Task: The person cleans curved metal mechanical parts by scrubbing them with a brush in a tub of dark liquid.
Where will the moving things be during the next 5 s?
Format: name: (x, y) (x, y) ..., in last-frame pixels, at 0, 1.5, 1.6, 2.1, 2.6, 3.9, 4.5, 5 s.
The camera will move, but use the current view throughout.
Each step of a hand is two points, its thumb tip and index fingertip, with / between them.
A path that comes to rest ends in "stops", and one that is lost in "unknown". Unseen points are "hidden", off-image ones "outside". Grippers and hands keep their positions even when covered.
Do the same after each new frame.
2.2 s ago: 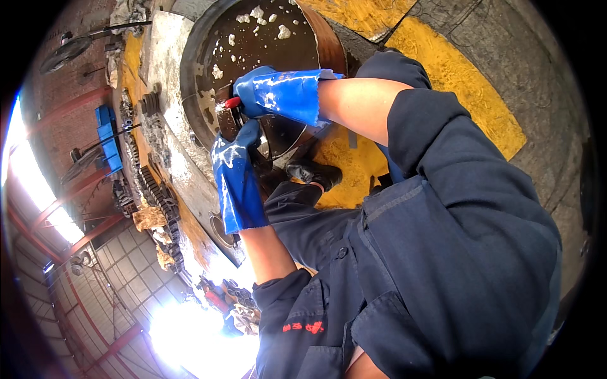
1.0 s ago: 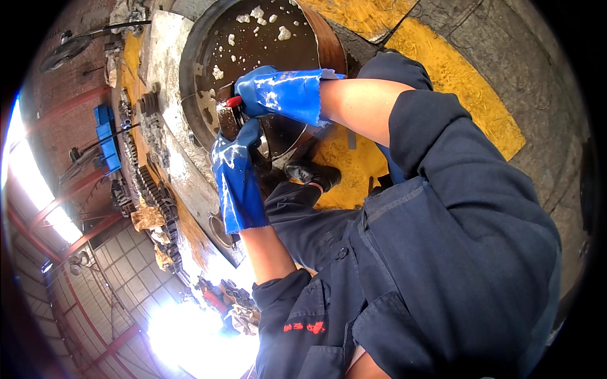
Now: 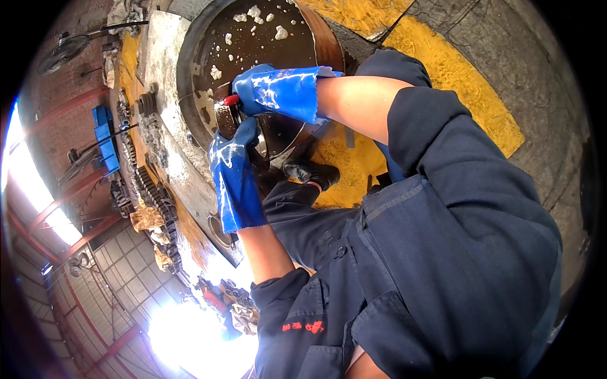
brush with red-tipped black handle: (233, 100) (236, 106) (239, 103) (237, 104) (238, 100) (241, 101) (247, 129) (264, 117)
dark metal flange ring with bolt holes: (239, 122) (243, 130) (244, 128) (241, 127) (243, 129) (242, 133) (224, 159) (205, 207)
left hand: (250, 125)/(249, 119) (258, 134)/(255, 130) (258, 133)/(254, 128) (257, 130)/(254, 127) (257, 131)/(254, 129) (263, 138)/(260, 127) (227, 173)/(222, 162) (210, 216)/(207, 212)
right hand: (248, 109)/(248, 103) (251, 110)/(249, 106) (252, 110)/(250, 106) (249, 109)/(248, 106) (250, 108)/(249, 103) (253, 105)/(254, 101) (237, 138)/(237, 133) (257, 120)/(252, 120)

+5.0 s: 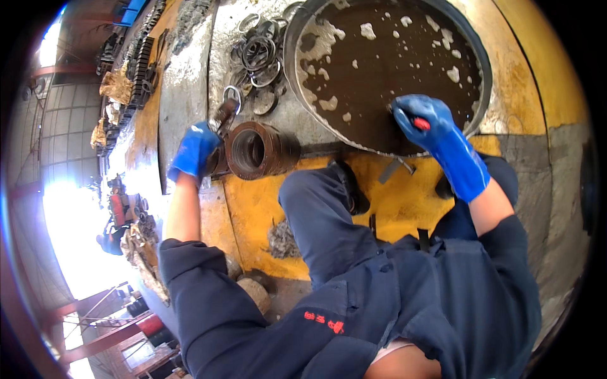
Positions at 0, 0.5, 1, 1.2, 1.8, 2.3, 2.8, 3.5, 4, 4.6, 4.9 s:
brush with red-tipped black handle: (410, 117) (413, 139) (420, 133) (423, 134) (423, 134) (421, 125) (418, 86) (422, 89) (420, 88) (412, 93) (406, 97)
dark metal flange ring with bolt holes: (220, 125) (244, 147) (252, 149) stops
left hand: (217, 138)/(215, 132) (271, 162)/(257, 155) (274, 167)/(268, 160) (271, 163)/(268, 159) (271, 165)/(267, 159) (235, 132)/(231, 128) (353, 87)/(334, 73) (368, 43)/(341, 48) (380, 39)/(381, 25) (389, 41)/(386, 43) (381, 46)/(380, 46)
right hand: (399, 112)/(397, 107) (407, 133)/(404, 128) (411, 131)/(408, 125) (412, 130)/(410, 125) (412, 130)/(411, 124) (407, 124)/(410, 120) (419, 92)/(420, 90) (427, 95)/(431, 94) (428, 97)/(431, 95) (427, 106)/(425, 102) (425, 110)/(421, 107)

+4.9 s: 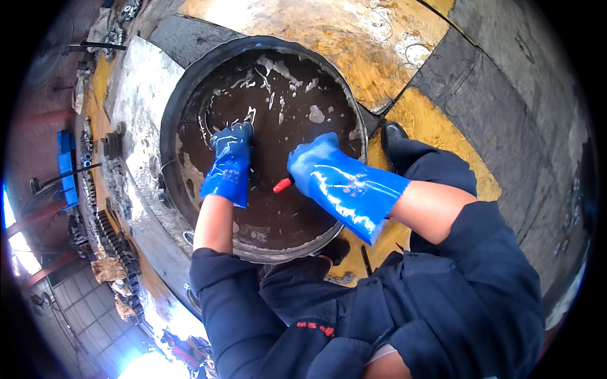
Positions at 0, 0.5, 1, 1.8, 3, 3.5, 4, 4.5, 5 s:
brush with red-tipped black handle: (287, 184) (283, 176) (278, 161) (253, 179) (247, 171) (283, 243) (255, 146) (249, 153) (273, 163)
dark metal flange ring with bolt holes: hidden (237, 137) (250, 204) (251, 220) (262, 196) (242, 209) (244, 209) (240, 218) (238, 225)
left hand: (242, 134)/(243, 133) (229, 163)/(223, 151) (229, 203)/(230, 200) (249, 234)/(239, 220) (211, 211)/(220, 194) (197, 224)/(203, 206) (206, 221)/(212, 205) (204, 229)/(210, 213) (204, 232)/(210, 218)
right hand: (312, 180)/(309, 173) (311, 178)/(306, 171) (303, 179)/(300, 169) (239, 204)/(237, 201) (242, 191)/(243, 188) (276, 245)/(265, 244) (266, 174)/(266, 164) (255, 174)/(262, 169) (261, 159)/(263, 160)

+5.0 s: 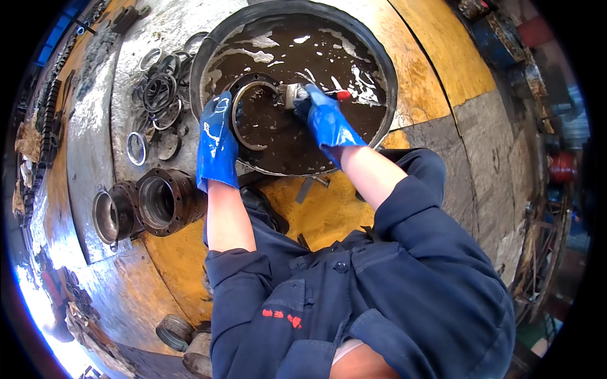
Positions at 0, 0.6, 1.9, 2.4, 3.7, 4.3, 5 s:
brush with red-tipped black handle: (311, 96) (295, 110) (270, 100) (267, 115) (263, 84) (321, 88) (295, 49)
dark metal flange ring with bolt holes: (258, 115) (256, 115) (256, 114) (255, 115) (248, 120) (271, 116) (273, 113)
left hand: (226, 96)/(233, 94) (222, 99)/(230, 96) (222, 121)/(225, 98) (218, 118)/(222, 95) (200, 99)/(224, 98) (227, 103)/(238, 101) (242, 109)/(243, 105)
right hand: (309, 85)/(301, 90) (285, 107)/(288, 113) (277, 93)/(276, 94) (259, 119)/(261, 124) (251, 89)/(247, 98) (312, 84)/(314, 95) (283, 41)/(288, 50)

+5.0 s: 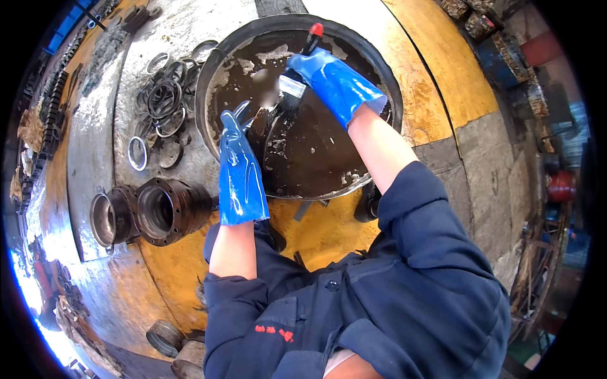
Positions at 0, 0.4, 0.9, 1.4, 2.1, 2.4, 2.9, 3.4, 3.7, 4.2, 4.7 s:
brush with red-tipped black handle: (299, 70) (315, 94) (302, 91) (306, 78) (323, 107) (327, 102) (344, 86) (295, 95) (326, 95) (317, 86) (325, 97)
left hand: (243, 132)/(244, 125) (249, 136)/(246, 127) (253, 137)/(245, 127) (262, 136)/(249, 125) (278, 126)/(253, 104) (296, 107)/(288, 101) (268, 131)/(267, 123) (272, 156)/(270, 130) (279, 155)/(277, 129) (266, 153)/(266, 130) (271, 152)/(269, 126)
right hand: (286, 62)/(291, 71) (311, 90)/(313, 94) (293, 81)/(293, 92) (303, 67)/(307, 77) (319, 104)/(317, 109) (324, 106)/(322, 110) (340, 88)/(333, 93) (289, 95)/(287, 107) (325, 88)/(320, 96) (315, 77)/(307, 92) (326, 88)/(320, 98)

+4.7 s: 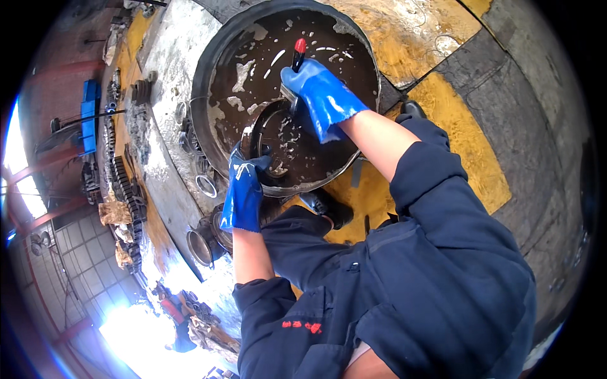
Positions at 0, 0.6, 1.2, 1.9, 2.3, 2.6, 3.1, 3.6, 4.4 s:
brush with red-tipped black handle: (295, 76) (259, 115) (267, 105) (281, 128) (298, 99) (286, 139) (291, 129) (283, 120) (251, 140)
dark metal flange ring with bolt holes: (274, 141) (260, 143) (261, 142) (266, 138) stops
left hand: (269, 158)/(259, 135) (245, 145)/(244, 131) (251, 149)/(239, 133) (253, 140)/(240, 131) (254, 136)/(244, 126) (257, 136)/(247, 124) (255, 138)/(247, 128) (239, 136)/(240, 128) (218, 137)/(241, 125)
right hand: (286, 70)/(294, 78) (245, 124)/(243, 124) (253, 110)/(252, 107) (276, 132)/(273, 119) (288, 100)/(289, 99) (282, 137)/(262, 130) (286, 145)/(294, 134) (281, 108)/(277, 114) (245, 153)/(242, 142)

